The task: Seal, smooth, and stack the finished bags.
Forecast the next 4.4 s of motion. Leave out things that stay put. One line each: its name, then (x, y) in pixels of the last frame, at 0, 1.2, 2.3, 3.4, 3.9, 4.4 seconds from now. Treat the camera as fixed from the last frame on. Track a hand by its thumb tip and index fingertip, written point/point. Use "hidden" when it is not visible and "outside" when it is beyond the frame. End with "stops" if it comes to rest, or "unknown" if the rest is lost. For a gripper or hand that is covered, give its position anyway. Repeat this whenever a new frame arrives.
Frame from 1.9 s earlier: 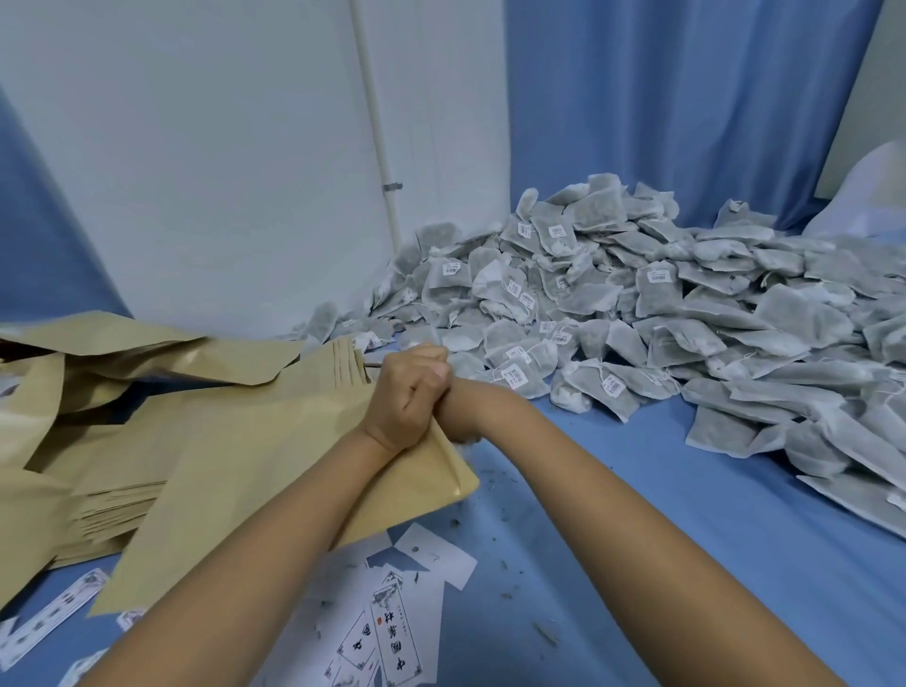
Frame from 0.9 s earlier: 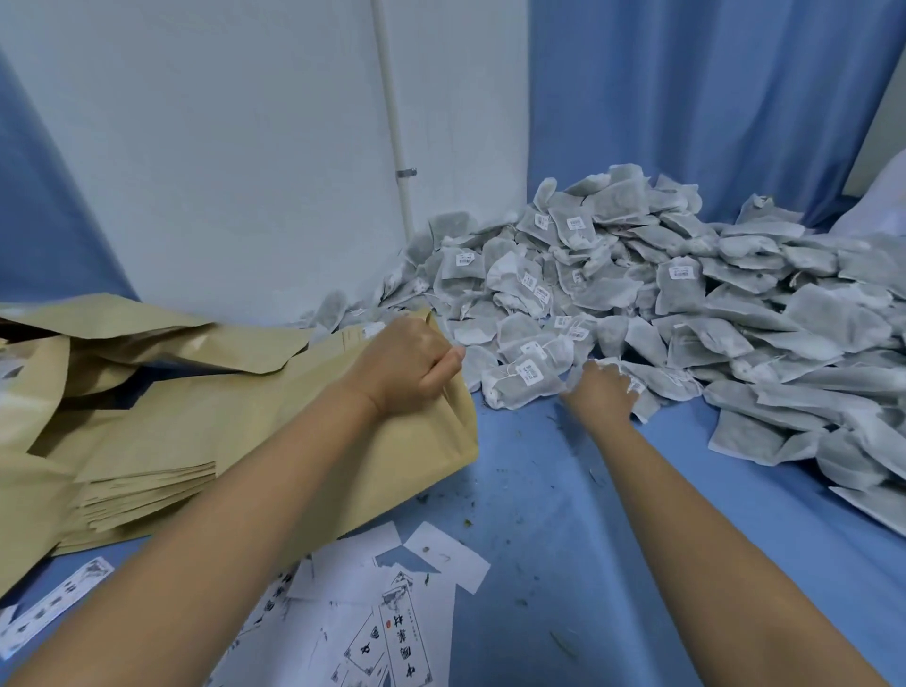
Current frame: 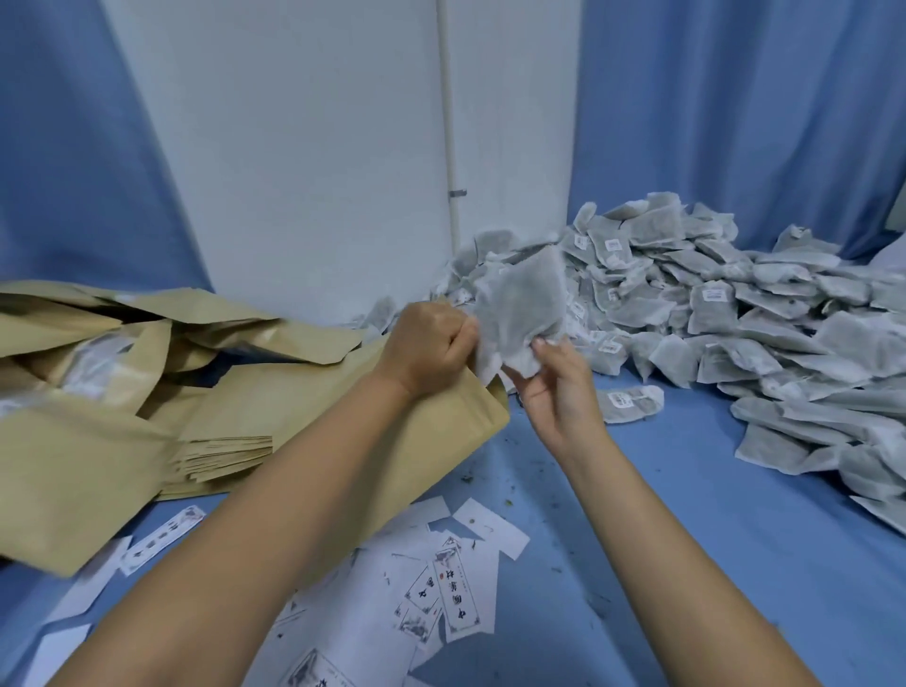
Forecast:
kraft paper pouch: (389, 460) (228, 507) (168, 463) (342, 419) (335, 420) (330, 412)
left hand: (468, 315)/(447, 353) (316, 373)/(282, 408) (405, 420)/(381, 436) (352, 492)/(345, 471) stops
right hand: (528, 338)/(523, 321) (416, 411)/(398, 414) (346, 366)/(335, 391) (452, 422)/(452, 446) (437, 424)/(436, 446) (427, 429)/(430, 447)

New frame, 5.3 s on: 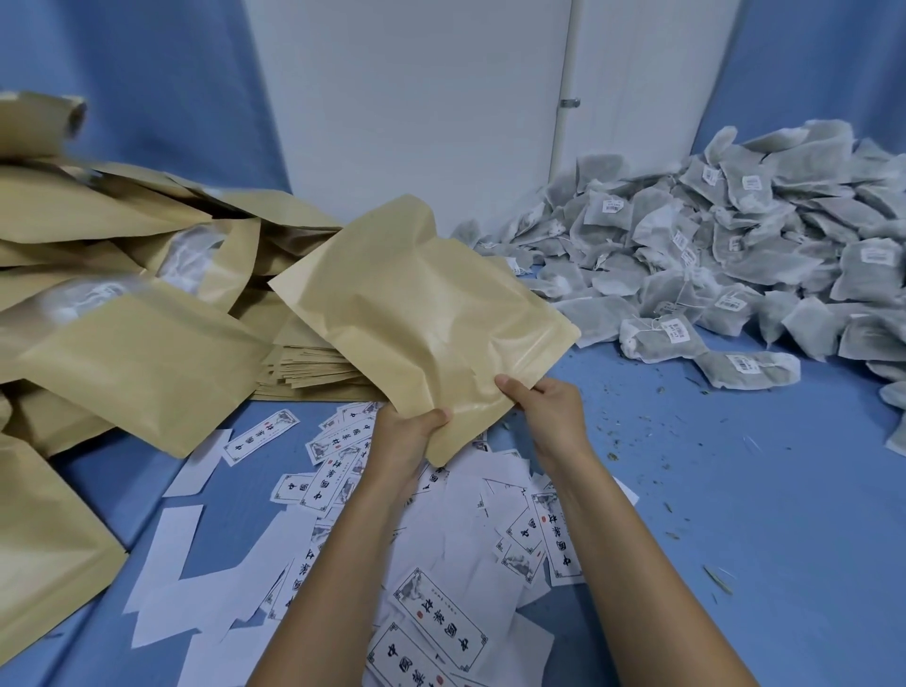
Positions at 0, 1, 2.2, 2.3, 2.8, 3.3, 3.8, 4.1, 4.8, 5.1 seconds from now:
kraft paper pouch: (422, 326) (396, 298) (381, 291) (393, 307) (338, 257) (250, 253) (229, 179) stops
kraft paper pouch with window: hidden hidden hidden hidden (439, 300) (439, 300) (439, 300) (406, 303) (440, 400) (440, 392)
left hand: (447, 412)/(437, 390) (415, 375)/(426, 374) (396, 371)/(395, 377) (395, 374)/(398, 375) (294, 331)/(295, 327) (129, 295)/(136, 279) (262, 244)/(276, 255) (375, 350)/(371, 301) (512, 445)/(503, 393) (579, 385)/(555, 378)
right hand: (497, 379)/(497, 388) (449, 402)/(448, 406) (461, 374)/(461, 370) (474, 361)/(471, 358) (421, 303)/(421, 318) (295, 300)/(289, 295) (256, 265)/(230, 268) (394, 352)/(423, 316) (556, 375)/(526, 378) (567, 381)/(535, 367)

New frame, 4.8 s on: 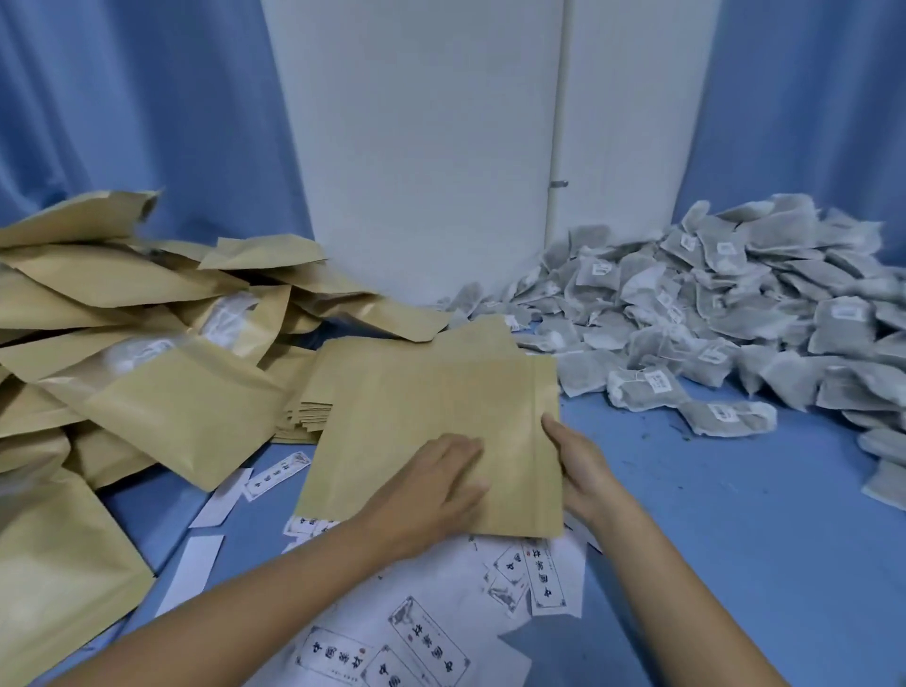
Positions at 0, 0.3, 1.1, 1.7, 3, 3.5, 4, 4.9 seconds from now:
kraft paper pouch with window: (432, 439) (433, 433) (442, 429) (438, 422) (464, 401) (488, 429) (499, 422) (470, 419)
bunch of white herb sachets: (646, 388) (646, 388) (646, 388) (646, 388) (646, 388) (646, 388) (591, 379) (593, 384)
left hand: (492, 479)/(488, 435) (556, 428)/(537, 422) (530, 442)/(520, 463) (510, 444)/(522, 440) (589, 460)/(577, 457) (614, 376)/(569, 392) (590, 372)/(551, 389) (546, 337)/(522, 373)
right hand: (538, 419)/(512, 423) (548, 426)/(520, 412) (544, 441)/(524, 418) (533, 450)/(526, 441) unknown

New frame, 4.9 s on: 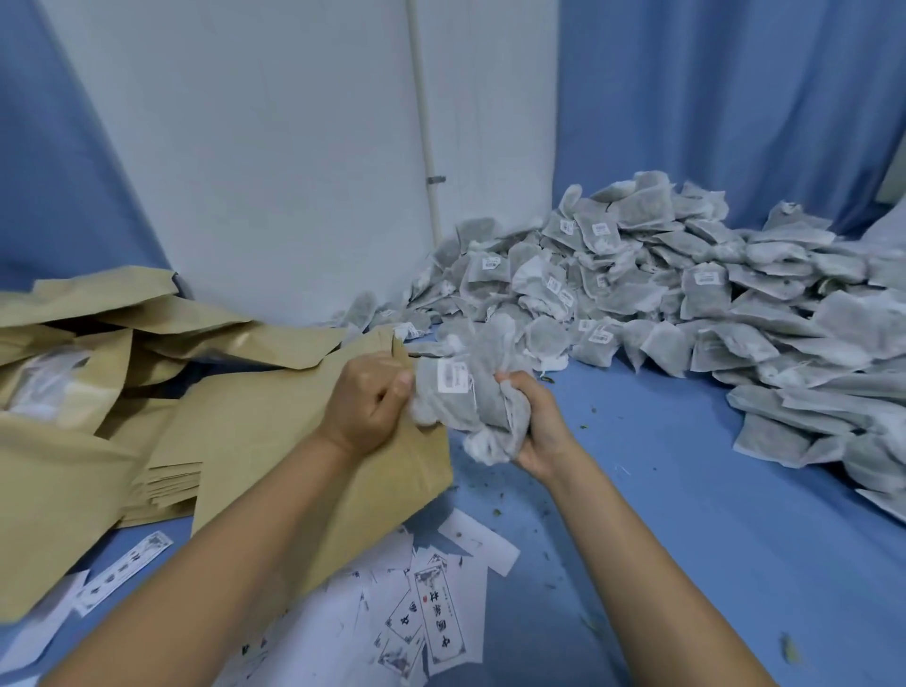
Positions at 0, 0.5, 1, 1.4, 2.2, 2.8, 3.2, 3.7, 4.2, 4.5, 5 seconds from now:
kraft paper pouch with window: (319, 475) (240, 520) (274, 498) (284, 476) (275, 472) (236, 536) (196, 560) (193, 564) (213, 593) (201, 579) (206, 579)
bunch of white herb sachets: (471, 397) (409, 422) hidden hidden hidden hidden hidden hidden hidden hidden hidden
small bunch of white herb sachets: hidden (467, 376) (467, 376) (435, 378) (428, 365) (339, 403) hidden hidden hidden hidden hidden
open white herb sachet: hidden hidden hidden hidden hidden hidden hidden (191, 659) (191, 659) (191, 659) (213, 494)
left hand: (405, 359)/(389, 401) (384, 354)/(388, 400) (421, 382)/(393, 418) (378, 363)/(354, 392) (376, 378)/(349, 407) (298, 356)/(289, 401) (262, 371)/(250, 420) (264, 396)/(235, 439) (293, 415)/(276, 456) (277, 403)/(258, 448) (291, 417)/(264, 458)
right hand: (490, 377)/(472, 380) (374, 433)/(365, 441) (371, 416)/(352, 411) (445, 361)/(451, 355) (448, 383)/(444, 370) (349, 437)/(341, 444) (275, 466)/(241, 456) (344, 572)/(350, 543) (303, 480)/(298, 474) (318, 423)/(300, 435) (361, 425)/(363, 406)

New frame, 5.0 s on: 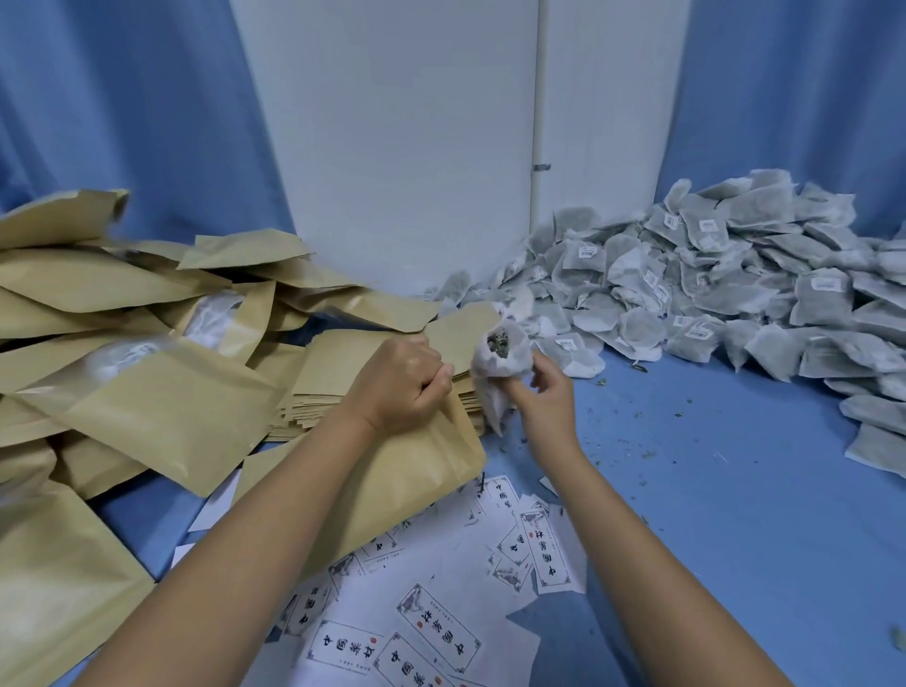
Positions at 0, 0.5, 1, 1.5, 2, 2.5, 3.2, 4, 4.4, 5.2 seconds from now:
kraft paper pouch with window: (375, 475) (397, 490) (374, 468) (391, 452) (462, 355) (458, 363) (462, 366) stops
left hand: (447, 356)/(418, 388) (489, 381)/(463, 409) (495, 375)/(469, 398) (550, 459)/(548, 446) (439, 402)/(434, 414) (426, 418)/(431, 422) (436, 426)/(437, 420) (445, 425)/(445, 416) (451, 427)/(449, 418) (441, 413)/(465, 413)
right hand: (493, 374)/(497, 358) (440, 354)/(433, 354) (474, 344)/(429, 394) (486, 380)/(504, 391) (528, 379)/(516, 368) (533, 389)/(533, 392) (527, 397)/(532, 400) (496, 406)/(501, 408) (490, 411)/(494, 413) (469, 422)/(468, 431)

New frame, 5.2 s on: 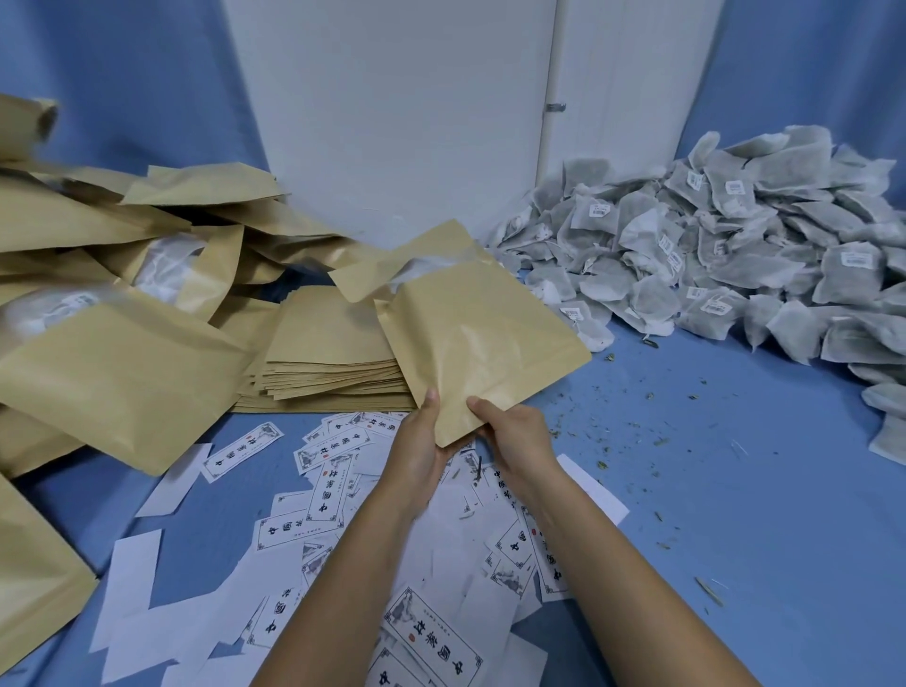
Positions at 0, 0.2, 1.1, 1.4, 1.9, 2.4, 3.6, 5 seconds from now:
kraft paper pouch with window: (467, 333) (466, 331) (468, 343) (471, 342) (462, 339) (283, 290) (127, 129) hidden
left hand: (435, 390)/(463, 391) (437, 391)/(464, 394) (422, 378)/(425, 404) (423, 382)/(426, 404) (413, 383)/(412, 363) (200, 345)/(199, 314) (475, 239)/(487, 240) (726, 357)/(733, 359)
right hand: (467, 402)/(466, 412) (464, 403)/(464, 415) (550, 364)/(555, 380) (549, 372)/(552, 375) (553, 369)/(544, 370) (393, 355)/(394, 325) (464, 260)/(455, 232) (721, 380)/(725, 363)

